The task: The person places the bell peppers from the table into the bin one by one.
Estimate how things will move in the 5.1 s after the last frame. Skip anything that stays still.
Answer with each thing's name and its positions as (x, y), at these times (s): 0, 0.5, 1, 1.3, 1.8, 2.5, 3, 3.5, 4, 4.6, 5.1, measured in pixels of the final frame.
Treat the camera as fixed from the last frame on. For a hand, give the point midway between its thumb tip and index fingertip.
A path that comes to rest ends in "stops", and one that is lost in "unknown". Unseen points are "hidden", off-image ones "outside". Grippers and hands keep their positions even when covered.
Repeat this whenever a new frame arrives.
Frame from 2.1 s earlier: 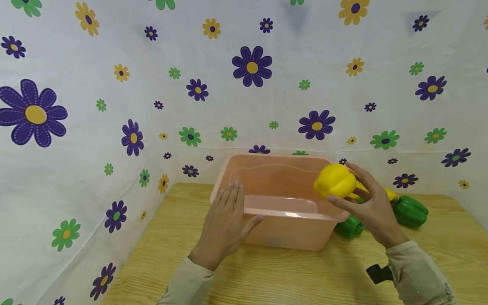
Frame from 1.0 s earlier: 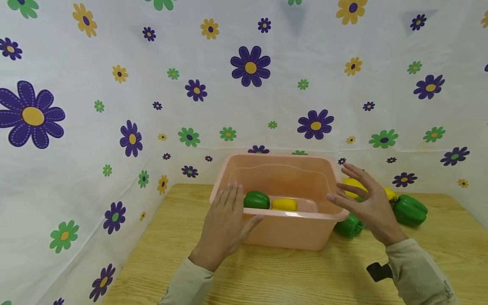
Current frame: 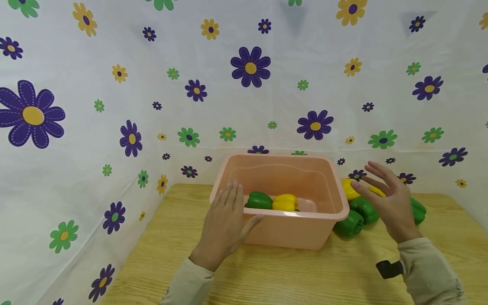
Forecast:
green bell pepper: (348, 224) (348, 224) (348, 224) (348, 224) (347, 225) (349, 224) (349, 223) (349, 223) (349, 222) (354, 210) (364, 194)
right hand: (346, 170) (344, 188) (339, 200) (337, 204) (334, 208) (333, 212) unknown

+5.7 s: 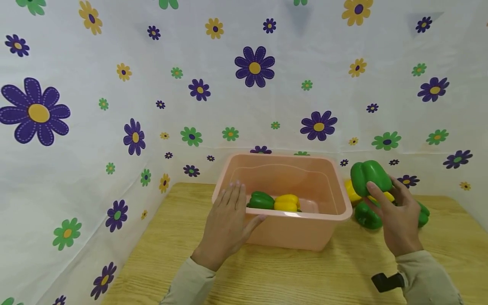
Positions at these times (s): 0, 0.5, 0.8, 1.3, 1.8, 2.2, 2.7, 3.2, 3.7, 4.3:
green bell pepper: (370, 179) (358, 178) (355, 178) (351, 179) (349, 179) (348, 179) (345, 180) (341, 181) (302, 210) (302, 210)
right hand: (359, 177) (351, 177) (348, 179) (343, 180) (342, 179) (341, 179) stops

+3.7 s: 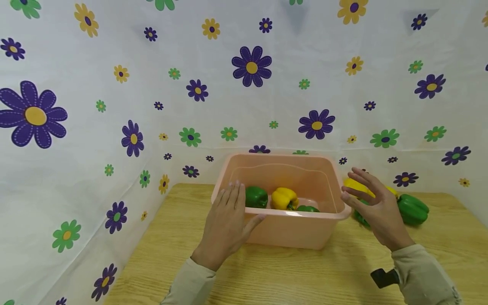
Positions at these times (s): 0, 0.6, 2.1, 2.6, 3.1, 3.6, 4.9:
right hand: (333, 179) (336, 178) (357, 188) (354, 196) (357, 198) (358, 199) (362, 197)

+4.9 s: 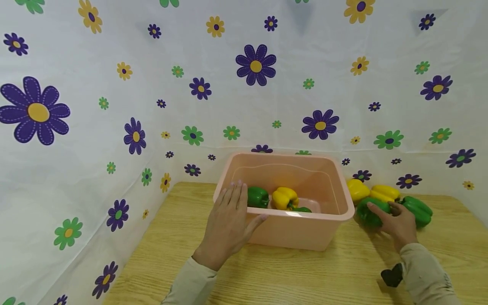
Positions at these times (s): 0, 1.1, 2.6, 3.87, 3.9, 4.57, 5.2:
green bell pepper: (372, 212) (377, 180) (346, 175) (343, 176) stops
right hand: (365, 198) (371, 170) (340, 169) (336, 169) stops

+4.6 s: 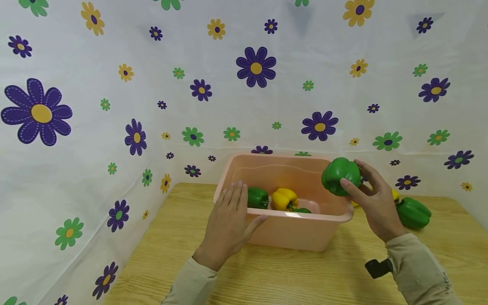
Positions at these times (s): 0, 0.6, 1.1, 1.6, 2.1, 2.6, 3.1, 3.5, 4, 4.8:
green bell pepper: (341, 176) (339, 176) (309, 204) stops
yellow bell pepper: (355, 203) (355, 203) (355, 203) (355, 203) (355, 203) (355, 203) (355, 203) (355, 186) (354, 187) (351, 187)
right hand: (334, 170) (334, 170) (333, 170) (334, 170) (354, 159) (354, 165) (343, 176) (342, 183) (341, 187) (341, 190)

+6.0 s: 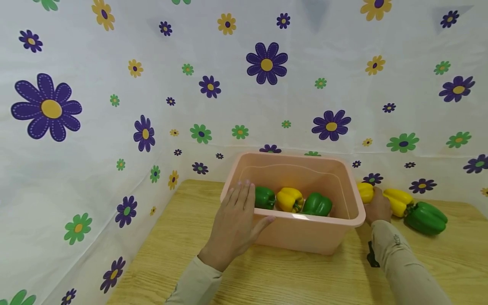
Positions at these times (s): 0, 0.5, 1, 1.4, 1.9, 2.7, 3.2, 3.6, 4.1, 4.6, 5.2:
yellow bell pepper: (365, 192) (369, 195) (373, 185) (386, 174) (386, 157) (360, 159) (349, 166) (349, 167) (347, 168) (346, 168) (314, 202)
right hand: (351, 191) (353, 192) (362, 180) (375, 169) (375, 155) (351, 158) (341, 164) stops

